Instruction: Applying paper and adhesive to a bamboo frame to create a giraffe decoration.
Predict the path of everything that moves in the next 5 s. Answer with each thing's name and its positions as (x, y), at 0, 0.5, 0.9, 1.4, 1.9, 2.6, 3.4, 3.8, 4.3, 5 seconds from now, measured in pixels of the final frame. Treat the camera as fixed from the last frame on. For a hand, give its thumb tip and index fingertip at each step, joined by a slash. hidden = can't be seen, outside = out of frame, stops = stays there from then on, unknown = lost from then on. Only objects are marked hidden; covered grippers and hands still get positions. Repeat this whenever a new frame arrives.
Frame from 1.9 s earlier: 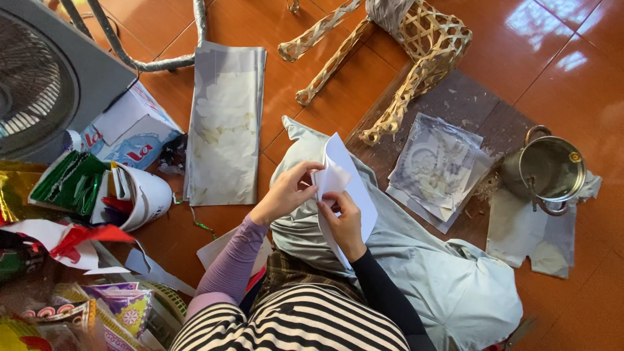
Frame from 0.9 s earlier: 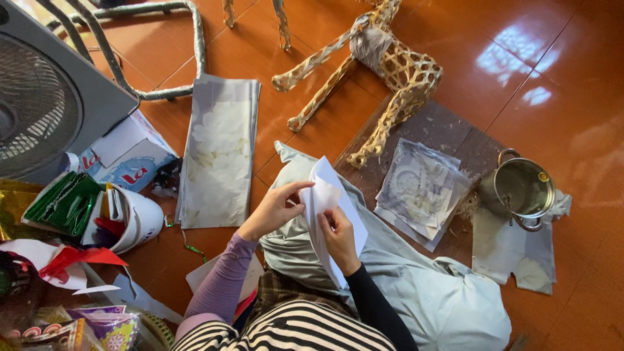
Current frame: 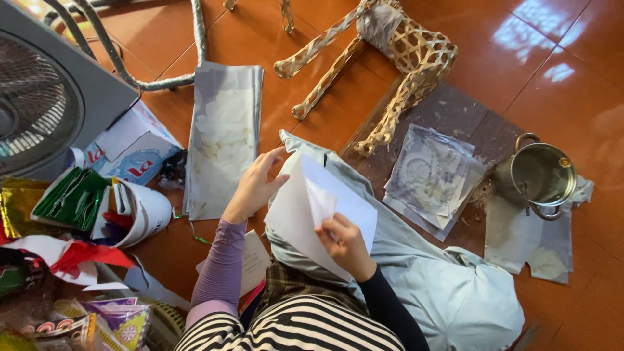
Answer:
white paper sheet: (331, 210) (350, 229) (392, 217) (443, 198) (472, 226) (469, 233) (457, 228) (444, 226) (440, 222) (438, 222)
white paper sheet: (291, 214) (297, 229) (321, 233) (313, 204) (204, 237) (210, 258) stops
woven bamboo giraffe frame: (405, 43) (405, 43) (405, 43) (405, 43) (405, 43) (405, 43) (405, 43) (406, 44) (399, 48) (404, 56)
left hand: (288, 176)/(284, 150) (309, 175)/(312, 162) (320, 177)/(324, 176) (275, 151)/(282, 149) (201, 173)/(205, 171) (316, 159)/(317, 148) (386, 134)/(393, 138) (387, 139)/(391, 143) (390, 150)/(393, 149) (397, 160)/(400, 164)
right hand: (319, 228)/(326, 229) (340, 262)/(348, 260) (415, 248)/(413, 256) (486, 229)/(484, 234) (510, 242)/(499, 228) (507, 243)/(495, 236) (484, 247)/(477, 245) (478, 244)/(469, 243) (473, 240)/(465, 240) (469, 236)/(461, 238)

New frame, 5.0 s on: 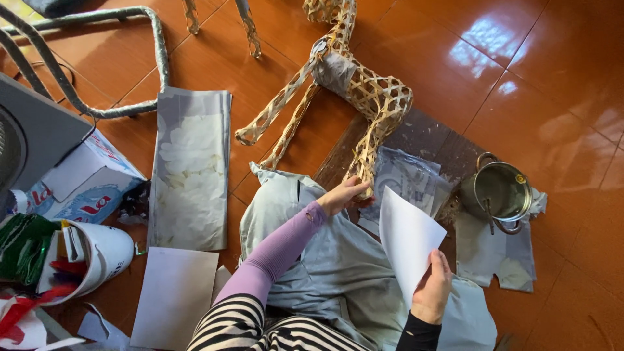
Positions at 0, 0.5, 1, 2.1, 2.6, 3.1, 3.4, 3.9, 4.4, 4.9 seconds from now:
left hand: (367, 180)/(370, 183) (364, 176)/(371, 187) (356, 175)/(365, 184) (353, 176)/(364, 185) (354, 177)/(361, 186) (355, 174)/(362, 182) (356, 175)/(363, 182) (354, 174)/(358, 182) (349, 172)/(356, 180) (347, 172)/(355, 180)

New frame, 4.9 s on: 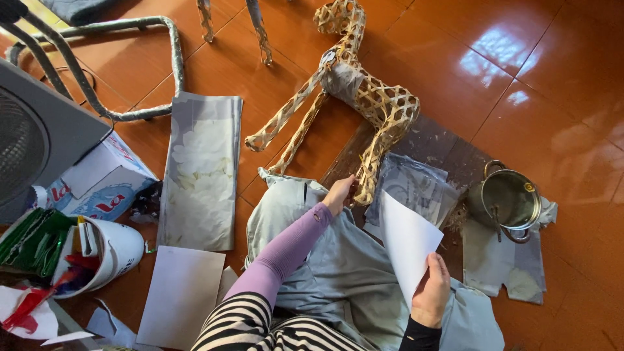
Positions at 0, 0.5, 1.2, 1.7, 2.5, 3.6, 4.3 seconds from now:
white paper sheet: (409, 244) (410, 242) (392, 227) (395, 178) (398, 172) (377, 180) (366, 183)
white paper sheet: hidden hidden hidden hidden (441, 178) outside outside
woven bamboo giraffe frame: (370, 98) (372, 99) (374, 95) (380, 96) (382, 104) stops
left hand: (352, 176)/(360, 184) (355, 175)/(362, 184) (345, 165)/(359, 171) (356, 178)/(360, 159) (359, 160)/(362, 149) stops
right hand: (435, 256)/(428, 258) (435, 255)/(429, 255) (441, 242)/(434, 253) (442, 189)/(434, 196) (425, 196)/(420, 203) (393, 178)/(409, 156) (383, 154)/(411, 155)

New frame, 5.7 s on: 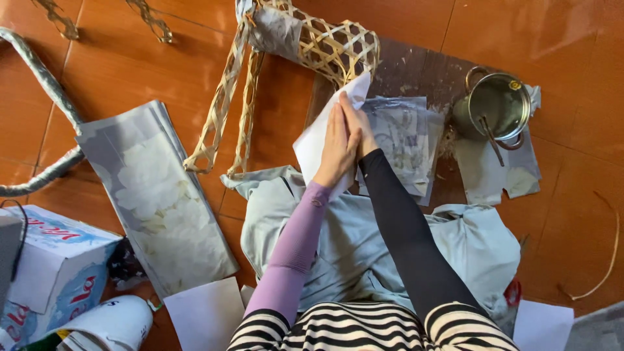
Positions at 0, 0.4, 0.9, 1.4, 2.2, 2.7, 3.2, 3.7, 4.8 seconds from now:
white paper sheet: (327, 141) (351, 130) (350, 124) (353, 131) (357, 139) (351, 136) (351, 115) (344, 104) (342, 99)
woven bamboo giraffe frame: (318, 45) (323, 50) (315, 31) (314, 45) (314, 40) (313, 43) (319, 27) (316, 27) (312, 32)
left hand: (361, 129)/(339, 102) (362, 134)/(339, 103) (355, 118)/(343, 88) (355, 121)/(352, 105) (357, 119)/(354, 112) (353, 118)/(352, 114) (341, 119)/(355, 125) (334, 118)/(355, 119) (333, 110)/(347, 118)
right hand: (346, 95)/(334, 108) (376, 104)/(343, 104) (382, 149)/(360, 149) (356, 158)/(351, 151) (349, 182)/(348, 184) (367, 143)/(349, 137) (358, 134)/(351, 126) (340, 135)/(342, 111) (337, 166)/(336, 164)

